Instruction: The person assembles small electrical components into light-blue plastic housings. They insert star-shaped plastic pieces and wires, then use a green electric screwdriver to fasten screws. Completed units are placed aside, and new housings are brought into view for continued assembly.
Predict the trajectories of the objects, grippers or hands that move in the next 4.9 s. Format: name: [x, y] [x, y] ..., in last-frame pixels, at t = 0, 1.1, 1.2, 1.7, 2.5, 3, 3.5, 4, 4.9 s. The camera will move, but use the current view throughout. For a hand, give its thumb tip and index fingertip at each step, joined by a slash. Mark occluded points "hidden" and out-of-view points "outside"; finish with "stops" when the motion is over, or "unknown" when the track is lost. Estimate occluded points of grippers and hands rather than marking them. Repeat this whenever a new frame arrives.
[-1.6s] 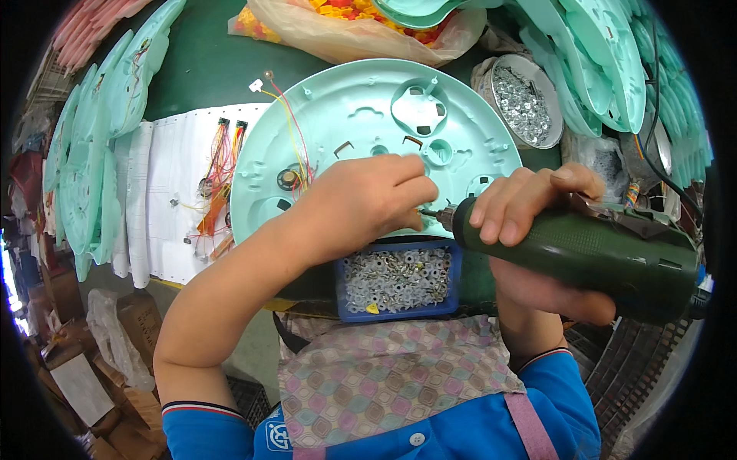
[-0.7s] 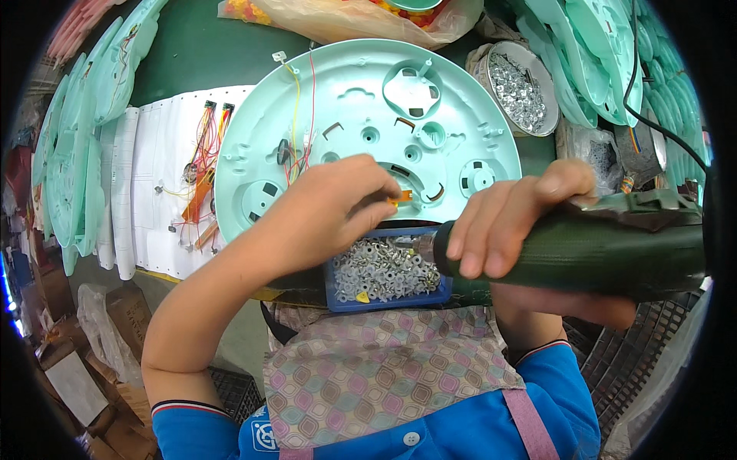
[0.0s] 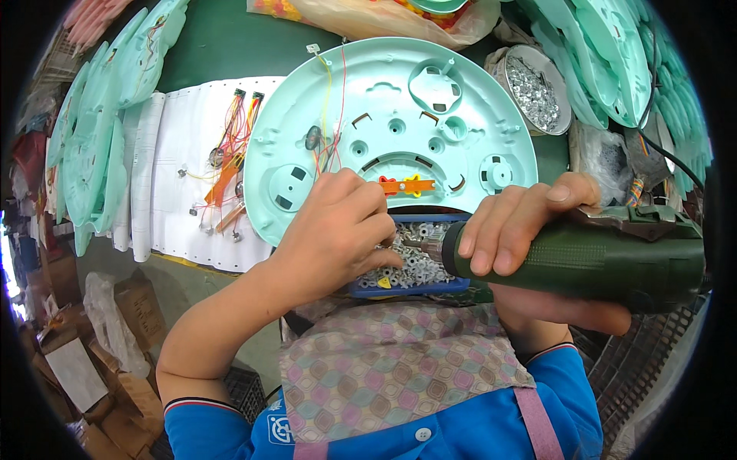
green electric screwdriver: [570, 255] [566, 254] [565, 254] [549, 213] [542, 181] [556, 188] [593, 188] [621, 185] [633, 148]
left hand: [388, 259]/[384, 240] [376, 250]/[384, 237] [375, 254]/[380, 241] [358, 210]/[370, 200] [291, 155]/[306, 131] [291, 160]/[303, 138] [419, 136]/[420, 110] [438, 135]/[463, 121] [510, 115]/[520, 104]
right hand: [622, 353]/[560, 168] [626, 355]/[559, 150] [631, 351]/[557, 142] [633, 324]/[525, 93] [602, 282]/[473, 88] [592, 286]/[490, 108] [642, 278]/[567, 79] [662, 252]/[624, 116] [660, 185]/[616, 90]

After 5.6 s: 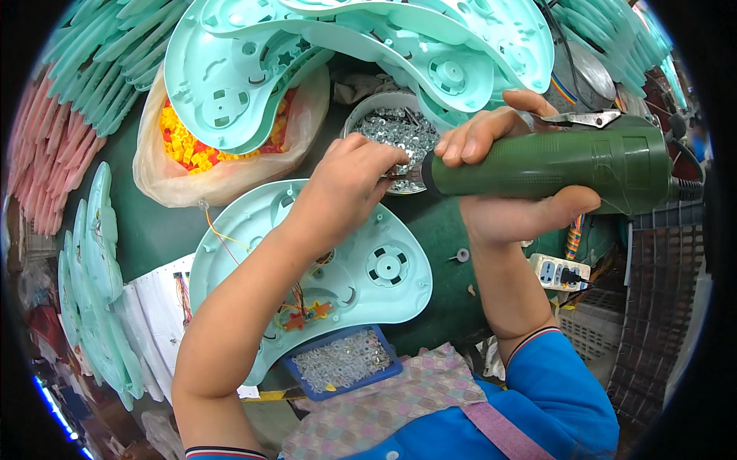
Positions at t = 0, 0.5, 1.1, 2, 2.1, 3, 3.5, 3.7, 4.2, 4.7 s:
green electric screwdriver: [547, 164] [553, 176] [556, 210] [452, 205] [448, 226] [394, 256] [379, 249] [509, 222] [504, 138] [504, 138]
left hand: [385, 184]/[400, 161] [391, 187]/[408, 166] [393, 173]/[389, 167] [326, 242]/[326, 222] [324, 247]/[321, 230] [313, 269]/[305, 257] [316, 261]/[308, 250] [259, 263]/[271, 238] [258, 295]/[252, 281] [277, 286]/[283, 297]
right hand: [609, 228]/[505, 83] [609, 251]/[517, 92] [619, 289]/[541, 118] [502, 290]/[359, 173] [470, 318]/[329, 185] [513, 340]/[325, 166] [455, 340]/[308, 169] [603, 282]/[490, 98] [518, 152]/[576, 130] [304, 310]/[299, 288]

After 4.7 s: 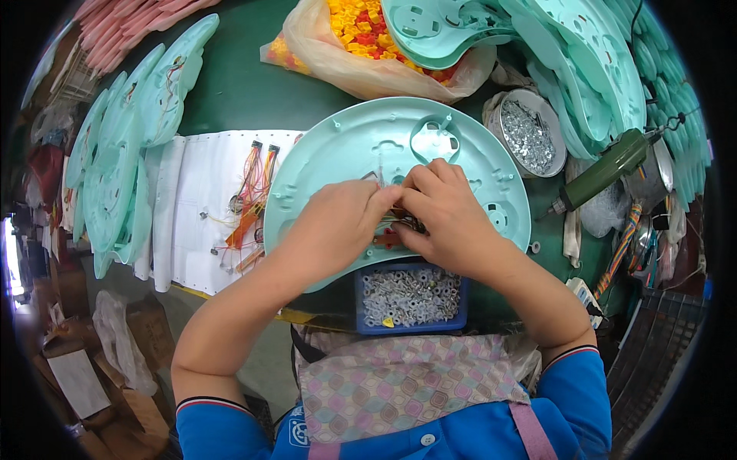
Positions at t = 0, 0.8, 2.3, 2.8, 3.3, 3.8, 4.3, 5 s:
light-blue plastic housing: [397, 178] [397, 178] [397, 178] [397, 178] [396, 184] [374, 150] [249, 40] [235, 47]
light-blue plastic housing: hidden hidden hidden hidden hidden [589, 35] [586, 18] [506, 19]
orange circuit board with wires and speaker: [391, 233] [385, 236] [410, 235] [402, 234] [253, 31] stops
left hand: [395, 194]/[377, 212] [364, 217]/[362, 203] [385, 206]/[393, 195] [359, 221]/[374, 191] [277, 218]/[270, 194] [245, 204]/[241, 179] [226, 85]/[223, 80] [224, 88]/[231, 109]
right hand: [393, 233]/[404, 209] [391, 216]/[383, 206] [441, 195]/[431, 181] [445, 197]/[447, 191] [441, 223]/[443, 207] [463, 216]/[453, 173] [562, 71]/[579, 33] [539, 123]/[523, 96]

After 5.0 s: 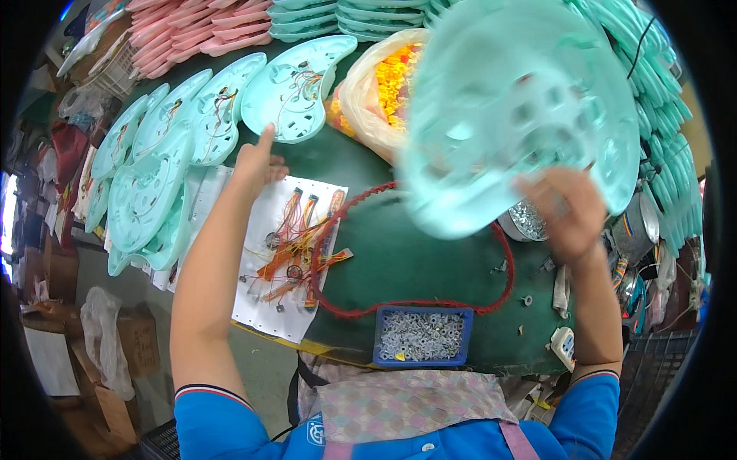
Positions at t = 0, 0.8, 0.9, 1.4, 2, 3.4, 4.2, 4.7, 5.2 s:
green electric screwdriver: [595, 227] [595, 227] [595, 227] [595, 227] [595, 227] [595, 227] [595, 227] [595, 227] [614, 269]
light-blue plastic housing: [521, 115] [419, 243] stops
red plastic star: hidden hidden hidden [393, 165] [415, 287] stops
yellow plastic star: hidden hidden hidden [426, 202] hidden [429, 288] stops
left hand: [270, 129]/[271, 150] [392, 113]/[400, 108] [390, 114]/[396, 110] [389, 182]/[391, 167] [386, 294]/[406, 293] [405, 296]/[411, 288] [400, 288]/[406, 280] [400, 285]/[403, 279] [404, 281]/[403, 277]
right hand: [537, 197]/[526, 176] [432, 139]/[428, 134] [421, 130]/[424, 129] [435, 214]/[436, 191] [428, 286]/[433, 278] [437, 291]/[437, 287] [433, 287]/[436, 283] [603, 232]/[614, 228] [632, 271]/[614, 234]

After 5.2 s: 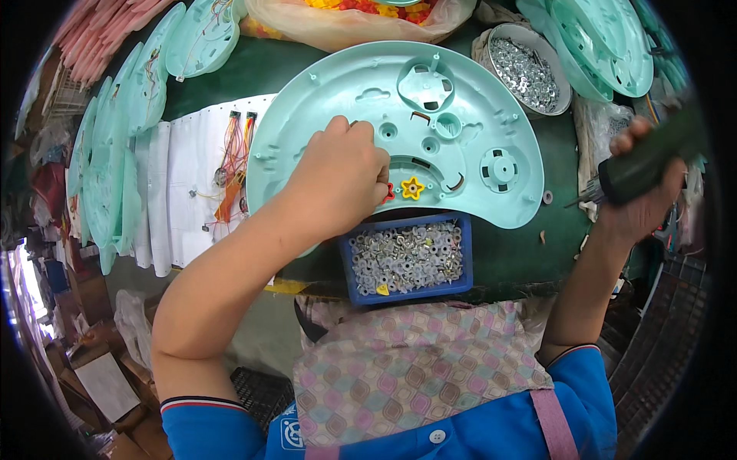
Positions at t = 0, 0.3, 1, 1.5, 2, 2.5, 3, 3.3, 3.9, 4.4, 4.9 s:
green electric screwdriver: [651, 158] [557, 225] [537, 283] [501, 335] [546, 302] [548, 304] [559, 299] [572, 302] [614, 265] [545, 202] [528, 199]
orange circuit board with wires and speaker: hidden hidden [207, 206] [207, 206] [207, 206] [199, 201] [198, 179] [169, 182] [341, 159] [399, 189] [403, 189]
left hand: [377, 188]/[374, 182] [377, 207]/[375, 194] [393, 254]/[394, 241] [406, 268]/[388, 248] [242, 195]/[232, 197] [222, 194]/[215, 190] [220, 188]/[216, 184] [176, 167]/[175, 162] [345, 182]/[340, 163] [393, 198]/[387, 189] [394, 195]/[386, 187]
right hand: [674, 164]/[642, 109] [627, 307]/[508, 114] [615, 359]/[528, 147] [581, 413]/[520, 193] [613, 394]/[571, 162] [617, 392]/[569, 159] [627, 376]/[576, 160] [643, 377]/[598, 164] [679, 355]/[652, 132] [589, 284]/[478, 106] [613, 305]/[479, 98]

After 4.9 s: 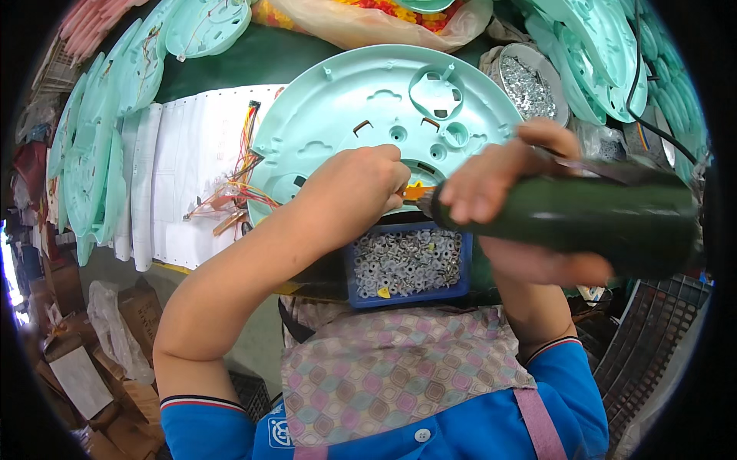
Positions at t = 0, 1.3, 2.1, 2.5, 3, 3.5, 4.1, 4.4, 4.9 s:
green electric screwdriver: [564, 216] [596, 279] [627, 307] [644, 306] [601, 227] [581, 205] [532, 188] [512, 190] [534, 166]
orange circuit board with wires and speaker: [412, 193] [413, 198] [413, 198] [413, 198] [422, 192] [422, 191] [379, 194] [368, 200] [383, 192]
left hand: [396, 199]/[388, 190] [396, 264]/[407, 250] [450, 273]/[452, 260] [478, 258]/[482, 240] [411, 191]/[410, 180] [411, 197]/[407, 187] [364, 199]/[367, 189] [345, 207]/[354, 197] [347, 198]/[358, 181]
right hand: [620, 308]/[512, 116] [637, 361]/[607, 201] [646, 389]/[659, 253] [643, 391]/[674, 261] [623, 312]/[539, 134] [588, 263]/[499, 129] [525, 265]/[440, 117] [536, 278]/[412, 115] [676, 207]/[508, 46]

